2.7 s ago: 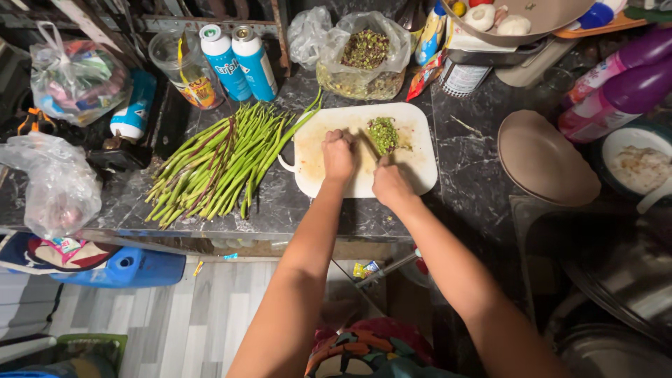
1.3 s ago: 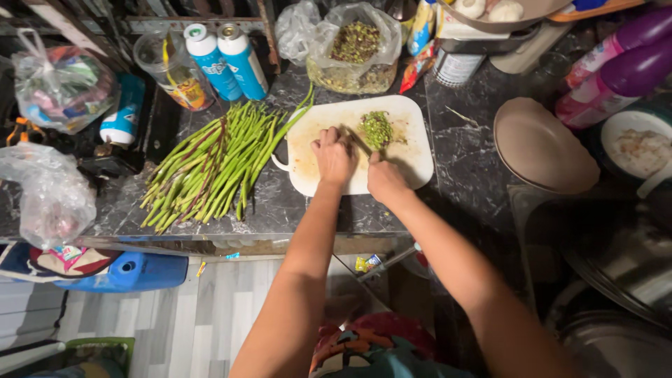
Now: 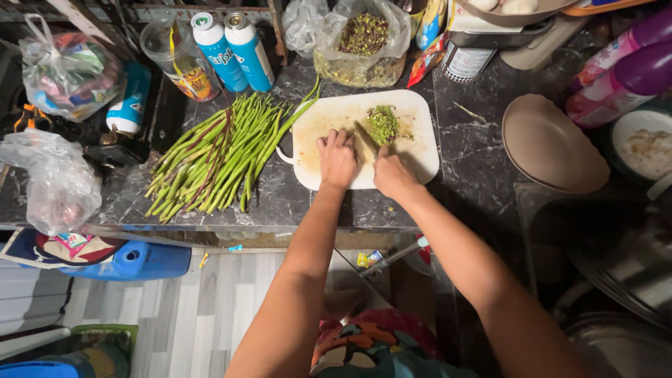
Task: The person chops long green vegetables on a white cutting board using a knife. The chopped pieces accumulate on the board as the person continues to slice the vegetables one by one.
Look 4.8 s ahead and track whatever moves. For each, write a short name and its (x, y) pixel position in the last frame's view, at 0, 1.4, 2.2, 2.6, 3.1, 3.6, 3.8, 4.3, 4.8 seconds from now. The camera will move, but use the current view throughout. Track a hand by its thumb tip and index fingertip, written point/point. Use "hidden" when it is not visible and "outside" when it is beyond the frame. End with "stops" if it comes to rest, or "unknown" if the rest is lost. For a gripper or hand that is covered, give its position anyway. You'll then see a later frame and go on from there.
left hand: (353, 148)/(354, 138) (353, 150)/(352, 144) (346, 146)/(343, 133) (348, 144)/(344, 129) (345, 141)/(341, 126) (275, 132)/(270, 114) (247, 130)/(243, 123) (244, 127)/(247, 122) (247, 75)/(240, 77)
right hand: (378, 167)/(387, 151) (372, 166)/(375, 155) (373, 170)/(377, 150) (378, 168)/(384, 152) (378, 152)/(388, 138) (361, 160)/(362, 160) stops

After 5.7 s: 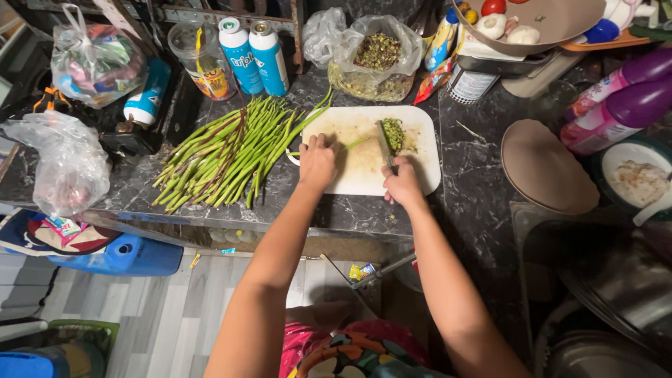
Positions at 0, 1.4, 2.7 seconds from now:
left hand: (329, 161)/(336, 149) (361, 149)/(370, 137) (363, 149)/(372, 139)
right hand: (383, 168)/(389, 164) (387, 172)/(384, 145) (389, 176)/(384, 148)

